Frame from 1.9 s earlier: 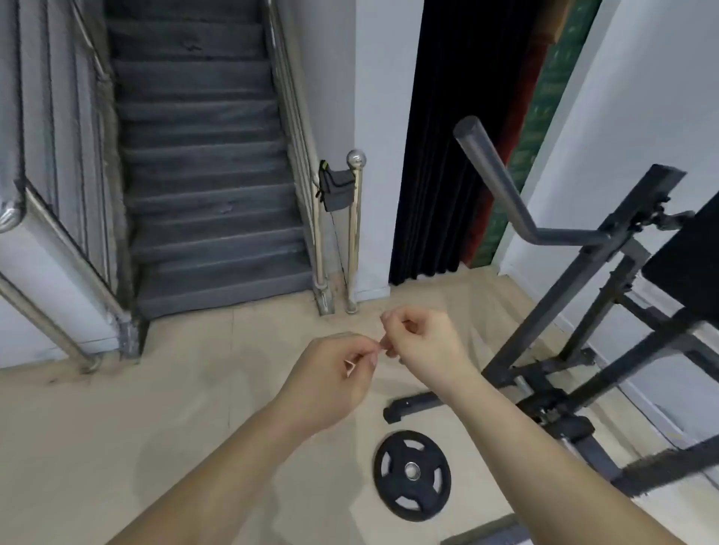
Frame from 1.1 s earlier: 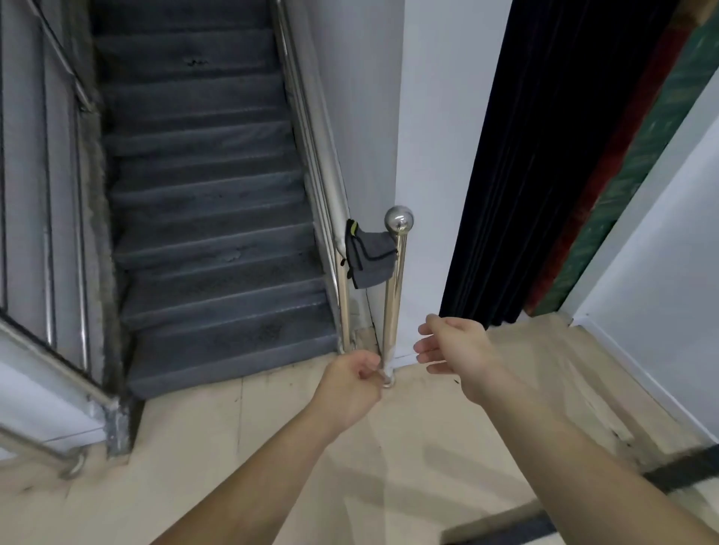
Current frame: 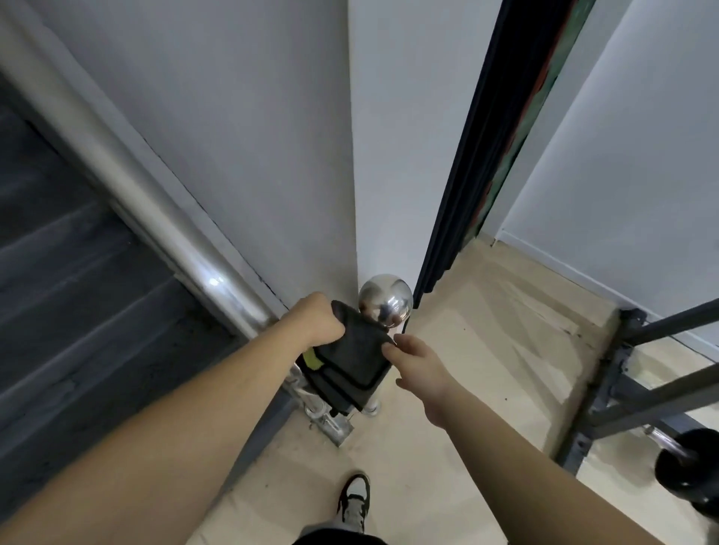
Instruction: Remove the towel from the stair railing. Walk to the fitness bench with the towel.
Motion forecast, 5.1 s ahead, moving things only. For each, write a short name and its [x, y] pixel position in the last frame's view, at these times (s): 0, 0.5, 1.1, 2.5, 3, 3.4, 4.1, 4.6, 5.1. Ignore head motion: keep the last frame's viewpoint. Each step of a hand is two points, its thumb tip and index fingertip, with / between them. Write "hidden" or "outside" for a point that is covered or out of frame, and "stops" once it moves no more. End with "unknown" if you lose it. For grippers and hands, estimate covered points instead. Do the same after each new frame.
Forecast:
gray towel with yellow-green patch: [348, 357] [442, 426] outside hidden hidden hidden hidden outside outside
left hand: [338, 329]/[332, 329] [455, 405]/[461, 388] outside unknown
right hand: [385, 345]/[388, 338] [441, 367]/[423, 389] outside unknown

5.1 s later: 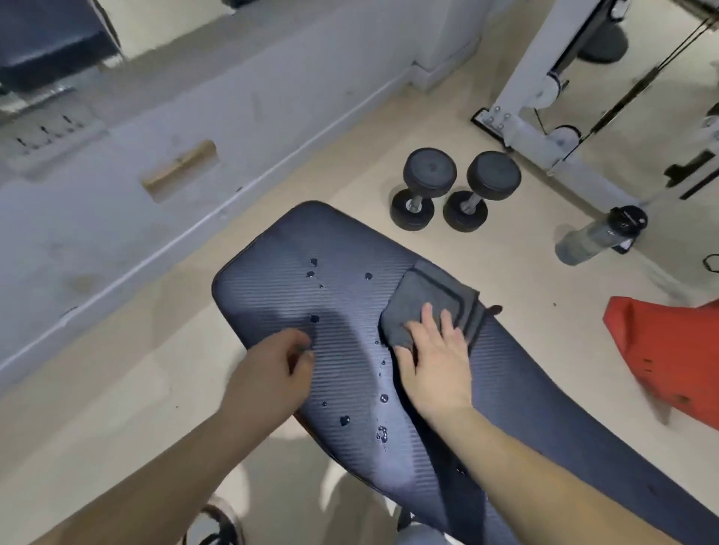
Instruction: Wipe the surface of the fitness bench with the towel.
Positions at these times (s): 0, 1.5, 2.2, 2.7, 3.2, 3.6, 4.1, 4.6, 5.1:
gray towel with yellow-green patch: [433, 311] [323, 255] [303, 234] [357, 266] [325, 368] [345, 365] [452, 355] [458, 369] [383, 445]
left hand: [310, 354]/[313, 347] [278, 373]/[240, 312] [248, 356]/[240, 317] [243, 359]/[249, 330] [264, 378]/[275, 348] [276, 385]/[289, 354] [316, 413]/[333, 381] [322, 415]/[342, 374] [381, 484]/[405, 425]
right hand: [400, 344]/[406, 332] [290, 279]/[298, 250] [265, 256]/[272, 225] [339, 295]/[342, 264] [331, 412]/[317, 368] [324, 400]/[320, 359] [414, 371]/[424, 336] [422, 385]/[430, 348] [411, 460]/[407, 453]

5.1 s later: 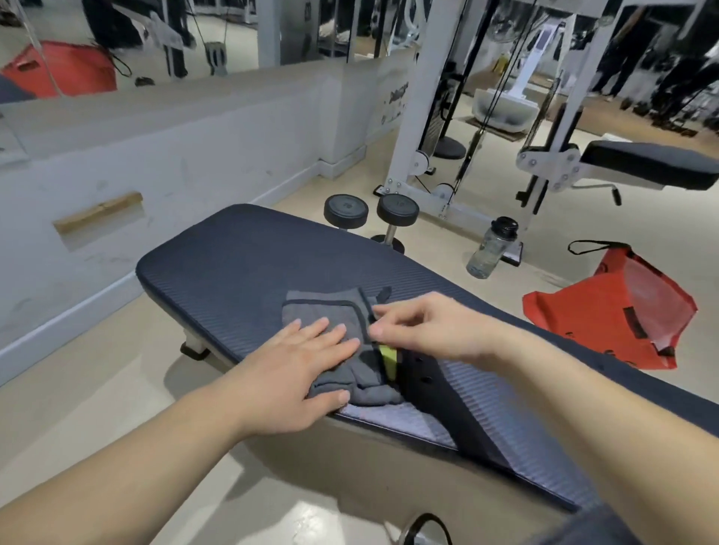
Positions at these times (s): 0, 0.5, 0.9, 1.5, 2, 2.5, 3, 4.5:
gray towel with yellow-green patch: [340, 343] [359, 323] [426, 289] [453, 363] [376, 347] [310, 335] [336, 349] [469, 321]
left hand: [348, 391]/[360, 329] [390, 362]/[382, 319] [463, 317]/[451, 292] [458, 409]/[462, 368] [370, 383]/[375, 343] [310, 366]/[312, 324] [335, 392]/[342, 346] [505, 350]/[486, 318]
right hand: [370, 337]/[366, 341] [487, 322]/[463, 309] [498, 297]/[486, 302] [476, 304]/[476, 314] [431, 321]/[431, 309] [403, 326]/[403, 313] [410, 323]/[409, 313] [650, 384]/[627, 377]

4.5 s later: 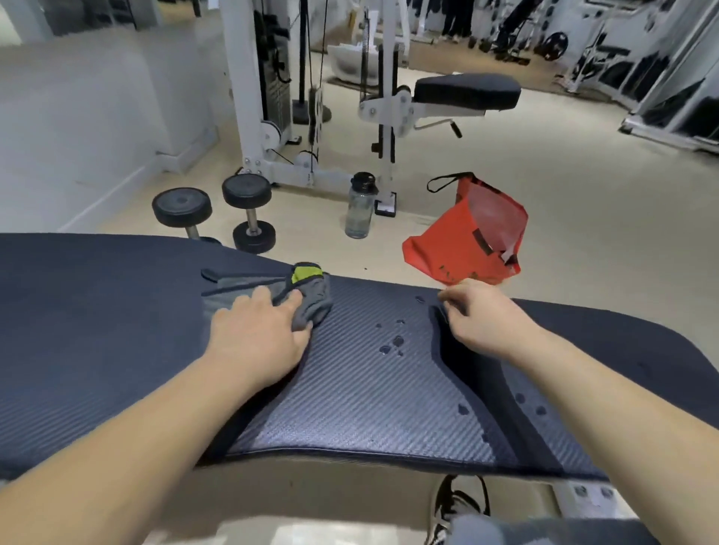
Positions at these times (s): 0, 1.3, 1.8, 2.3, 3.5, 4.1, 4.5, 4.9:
gray towel with yellow-green patch: [273, 299] [398, 348] [337, 330] [343, 359] [523, 352] [518, 364] [549, 349] [521, 379]
left hand: [312, 319]/[299, 289] [424, 384]/[430, 337] [353, 359]/[352, 315] [277, 353]/[306, 354] [381, 348]/[407, 336] [387, 355]/[414, 342] [407, 363]/[434, 348] [452, 369]/[474, 358]
right hand: [451, 305]/[439, 303] [442, 310]/[430, 300] [399, 321]/[391, 308] [347, 410]/[336, 368] [497, 362]/[501, 346] [481, 382]/[495, 368] [529, 348]/[544, 348] [498, 391]/[514, 383]

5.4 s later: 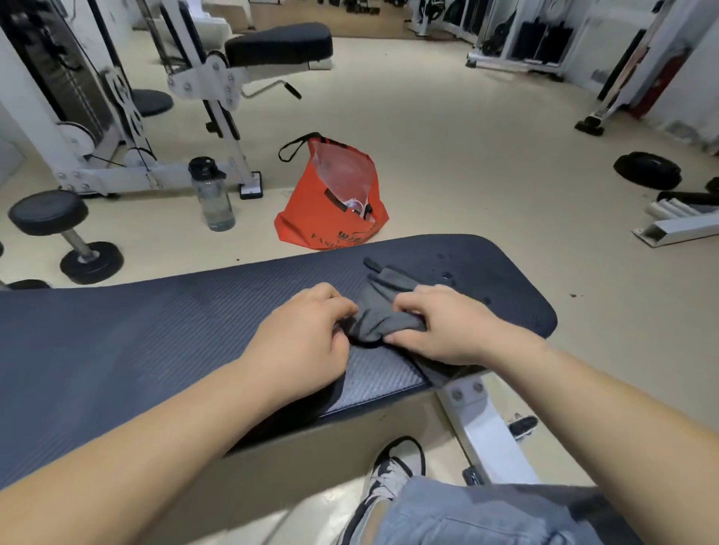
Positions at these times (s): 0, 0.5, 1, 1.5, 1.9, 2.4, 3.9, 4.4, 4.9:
gray towel with yellow-green patch: [402, 317] [488, 293] [440, 252] [413, 255] [429, 273] [498, 265] [303, 301] [330, 291] [451, 287]
left hand: [338, 329]/[359, 313] [386, 324]/[378, 323] [379, 320]/[388, 304] [379, 319]/[388, 300] [380, 318]/[390, 302] [378, 317]/[390, 301] [239, 324]/[248, 303] [342, 352]/[328, 273] [460, 318]/[468, 281]
right hand: [386, 338]/[408, 328] [466, 291]/[485, 295] [411, 253]/[426, 251] [401, 262]/[406, 255] [406, 286]/[414, 276] [487, 271]/[503, 271] [283, 291]/[305, 295] [363, 251]/[356, 259] [512, 261]/[504, 272]

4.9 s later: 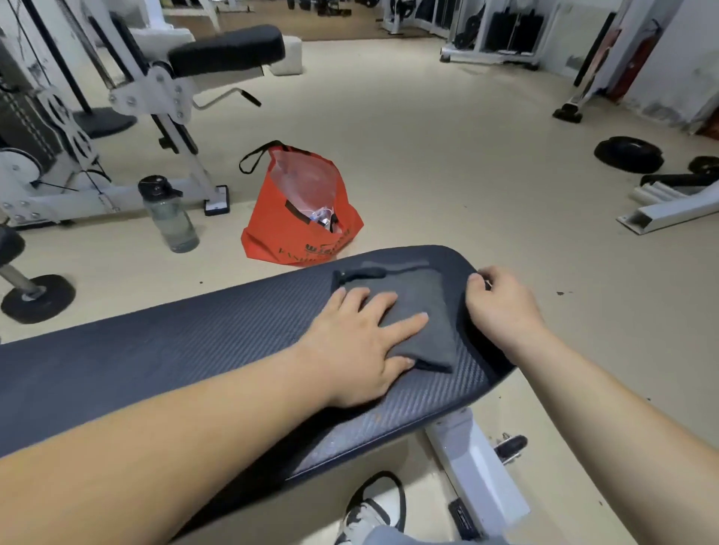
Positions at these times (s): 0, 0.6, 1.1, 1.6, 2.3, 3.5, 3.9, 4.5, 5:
gray towel with yellow-green patch: [404, 315] [431, 269] [327, 277] [203, 337] [294, 339] [142, 443] [207, 330] outside outside
left hand: [414, 353]/[424, 306] [463, 300]/[460, 267] [344, 304]/[346, 268] [239, 379]/[246, 325] [329, 390]/[334, 343] [154, 494]/[184, 419] [227, 371]/[243, 348] outside outside
right hand: [476, 277]/[470, 288] [506, 263]/[495, 260] [440, 275]/[440, 260] [341, 302]/[340, 285] [303, 284]/[299, 272] [153, 308]/[154, 298] [200, 288]/[197, 281] outside outside

